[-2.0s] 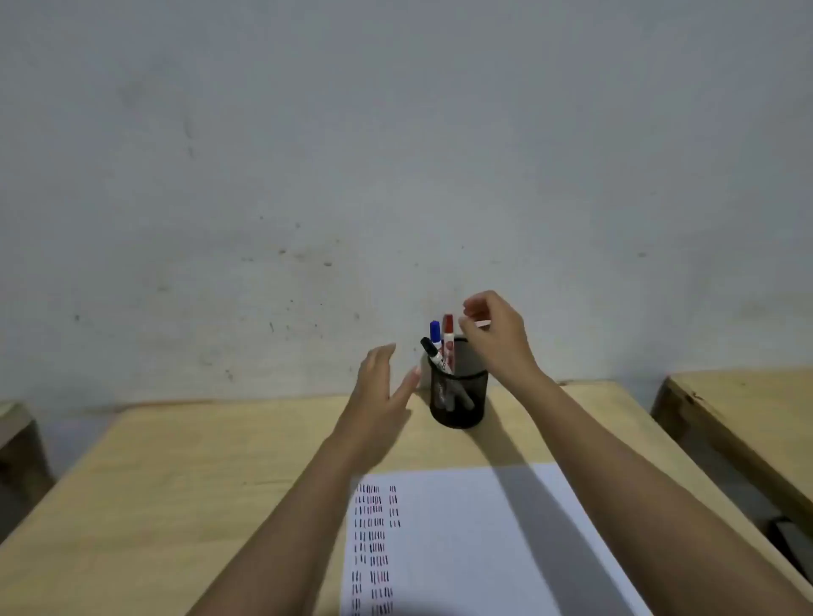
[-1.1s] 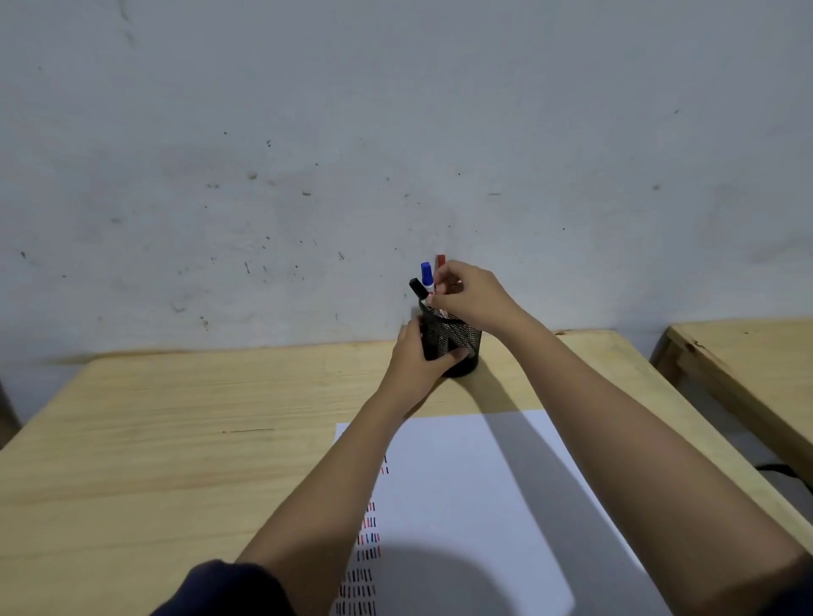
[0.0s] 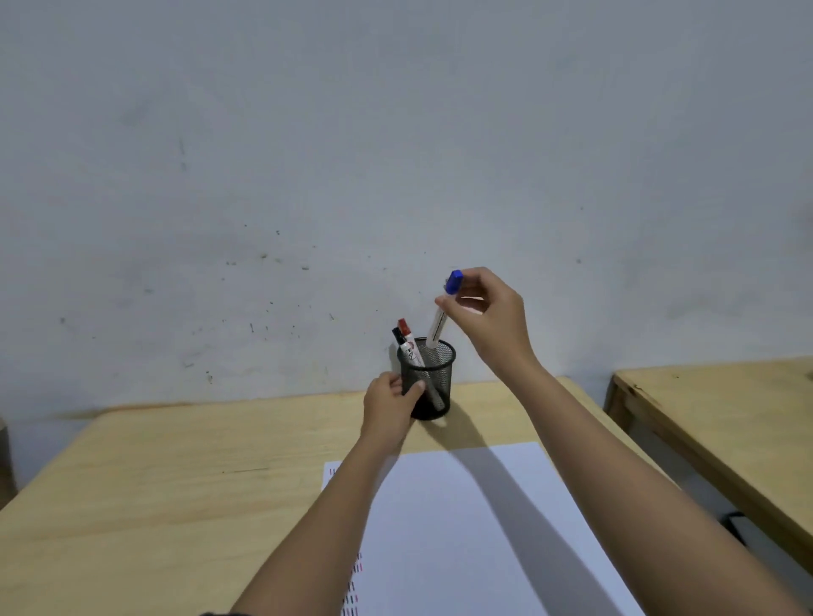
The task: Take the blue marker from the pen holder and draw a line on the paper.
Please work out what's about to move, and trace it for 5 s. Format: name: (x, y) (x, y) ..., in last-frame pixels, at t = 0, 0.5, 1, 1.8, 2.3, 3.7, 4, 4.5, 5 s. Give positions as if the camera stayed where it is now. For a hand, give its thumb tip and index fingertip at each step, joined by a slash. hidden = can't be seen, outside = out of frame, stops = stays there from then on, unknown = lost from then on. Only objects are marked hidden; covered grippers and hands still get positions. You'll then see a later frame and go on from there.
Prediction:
blue marker with white barrel: (442, 312) (402, 471) (392, 476) (425, 443) (425, 473) (370, 487) (394, 482) (412, 464) (425, 474)
blue marker cap: (453, 282) (395, 435) (361, 426) (304, 448) (297, 484) (295, 495) (295, 495) (299, 477) (359, 447)
left hand: (419, 385)/(407, 378) (387, 409)/(393, 427) (352, 418)/(356, 413) (305, 438)/(308, 450) (307, 486)/(301, 476) (363, 564)/(338, 501) (356, 559)/(335, 508) (304, 480)/(310, 490) (351, 444)/(352, 439)
right hand: (440, 299)/(447, 286) (404, 437)/(394, 426) (409, 448)/(401, 436) (440, 398)/(433, 403) (418, 438)/(420, 446) (364, 479)/(375, 476) (373, 463)/(381, 459) (389, 426)/(394, 429) (388, 429)/(395, 436)

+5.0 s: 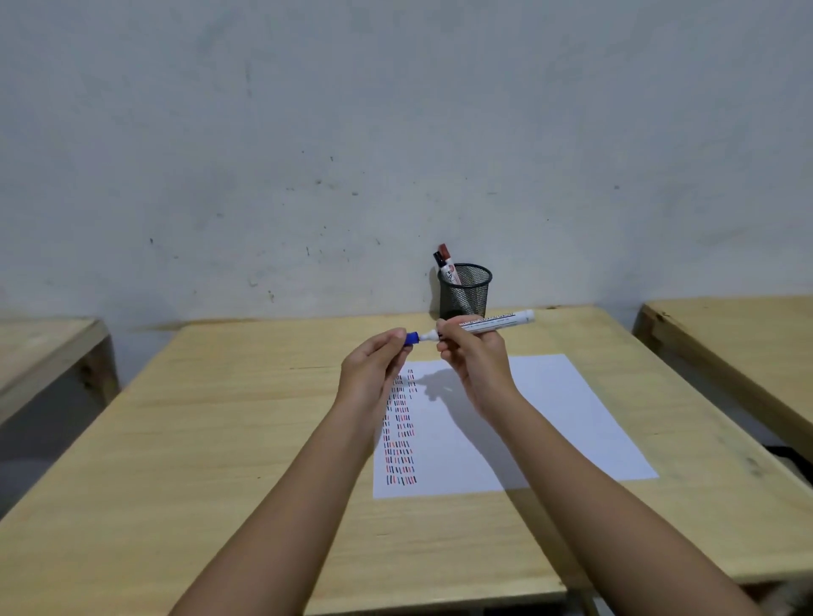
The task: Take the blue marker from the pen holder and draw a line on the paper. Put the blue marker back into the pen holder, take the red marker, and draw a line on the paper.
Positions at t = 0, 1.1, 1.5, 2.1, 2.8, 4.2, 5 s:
blue marker with white barrel: (479, 325) (443, 317) (487, 240) (477, 260) (459, 273) hidden (464, 290)
red marker with white barrel: (455, 277) (455, 277) (455, 277) (455, 277) (455, 277) (475, 272) (465, 305)
blue marker cap: (412, 338) (411, 279) (495, 208) (478, 233) (452, 248) hidden (461, 273)
red marker cap: (445, 251) (445, 251) (445, 251) (445, 251) (445, 251) (465, 262) (414, 302)
left hand: (404, 335)/(405, 332) (422, 275)/(420, 262) (448, 274)/(444, 275) (478, 306)/(461, 285) (474, 310)/(456, 289) (455, 242)/(461, 246) (409, 301)/(413, 297)
right hand: (436, 323)/(443, 326) (440, 338)/(442, 322) (477, 254)/(483, 244) (472, 266)/(482, 267) (448, 264)/(449, 261) (469, 273)/(470, 268) (474, 303)/(476, 301)

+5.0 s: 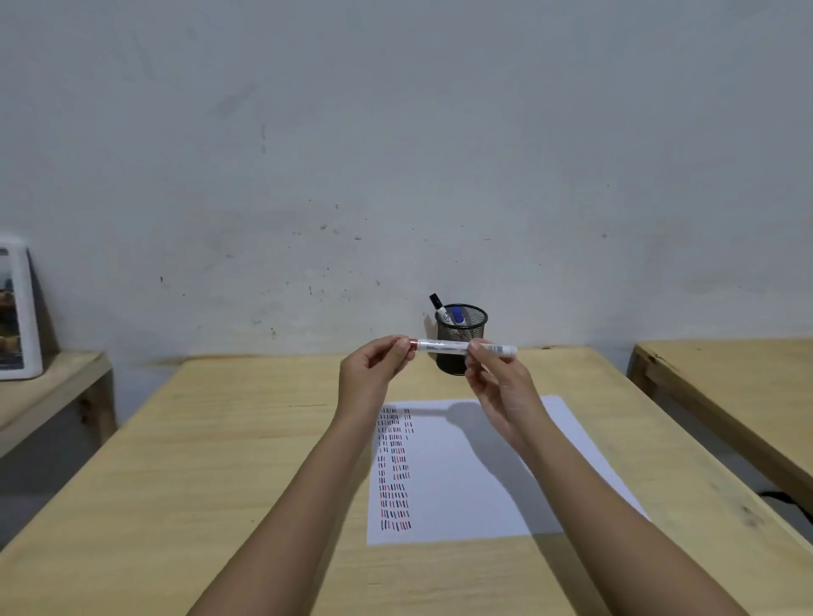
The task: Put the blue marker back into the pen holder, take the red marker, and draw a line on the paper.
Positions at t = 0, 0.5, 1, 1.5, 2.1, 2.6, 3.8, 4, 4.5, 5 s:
red marker with white barrel: (460, 348) (455, 350) (477, 382) (458, 397) (446, 396) (451, 398) (498, 363) (501, 352) (472, 350) (478, 349)
red marker cap: (412, 344) (355, 359) hidden hidden (358, 414) (358, 414) (438, 370) (443, 372) (417, 345) (465, 311)
left hand: (406, 344)/(410, 339) (348, 354)/(358, 363) (362, 406)/(357, 414) (377, 409)/(364, 389) (407, 464)/(390, 427) (407, 467)/(390, 427) (434, 374)/(438, 363) (440, 377)/(446, 367) (408, 344)/(411, 333) (466, 299)/(468, 291)
right hand: (469, 347)/(470, 345) (453, 344)/(448, 343) (443, 377)/(461, 378) (420, 405)/(434, 405) (418, 414)/(432, 413) (421, 412)/(435, 412) (460, 361)/(455, 360) (454, 357)/(456, 359) (487, 352)/(491, 348) (461, 344)/(460, 336)

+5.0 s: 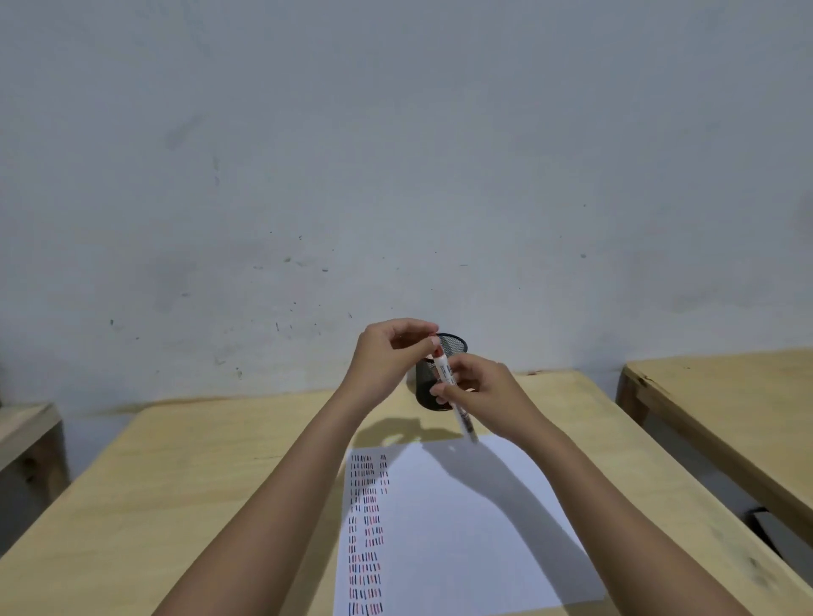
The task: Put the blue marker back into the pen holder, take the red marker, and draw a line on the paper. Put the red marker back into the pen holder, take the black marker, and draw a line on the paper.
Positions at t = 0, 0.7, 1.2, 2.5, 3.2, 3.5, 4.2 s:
red marker with white barrel: (453, 392) (454, 326) (452, 341) (453, 357) stops
black marker with white barrel: (430, 360) (430, 360) (430, 360) (425, 303) (427, 375) (432, 377) (425, 389)
red marker cap: (437, 352) (458, 299) (457, 314) (464, 341) stops
black marker cap: (412, 332) (412, 332) (412, 332) (425, 273) (415, 364) (391, 367) (373, 387)
left hand: (437, 338)/(440, 329) (452, 380)/(439, 354) (450, 382)/(437, 354) (441, 384)/(425, 368) (409, 354)/(413, 350) (381, 359)/(388, 357) (361, 377)/(373, 381)
right hand: (435, 386)/(434, 379) (445, 327)/(449, 318) (443, 322)/(447, 311) (424, 294)/(424, 288) (429, 378)/(418, 364) (437, 382)/(432, 369) (443, 384)/(439, 390)

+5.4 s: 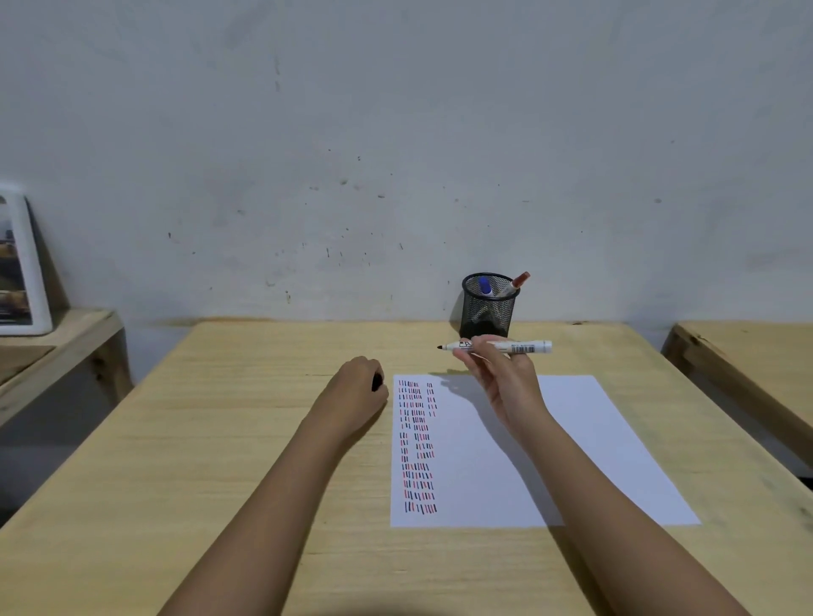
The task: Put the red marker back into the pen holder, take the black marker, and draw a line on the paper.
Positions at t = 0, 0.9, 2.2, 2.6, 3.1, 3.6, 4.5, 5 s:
black marker with white barrel: (495, 347) (480, 374) (518, 354) (517, 341) (513, 330) (507, 333) (486, 320) (517, 236)
black marker cap: (377, 380) (378, 387) (378, 387) (420, 345) (443, 341) (445, 346) (489, 270) (541, 200)
left hand: (380, 383)/(380, 382) (422, 456)/(397, 404) (398, 382)/(386, 358) (413, 343)/(416, 342) (434, 336)/(435, 333) (439, 346)/(441, 340) (493, 255)/(498, 247) (484, 318)/(475, 299)
right hand: (475, 339)/(477, 340) (454, 383)/(460, 382) (488, 340)/(486, 348) (484, 328)/(486, 335) (478, 322)/(476, 327) (466, 329)/(467, 331) (476, 335)/(481, 327) (511, 232)/(511, 234)

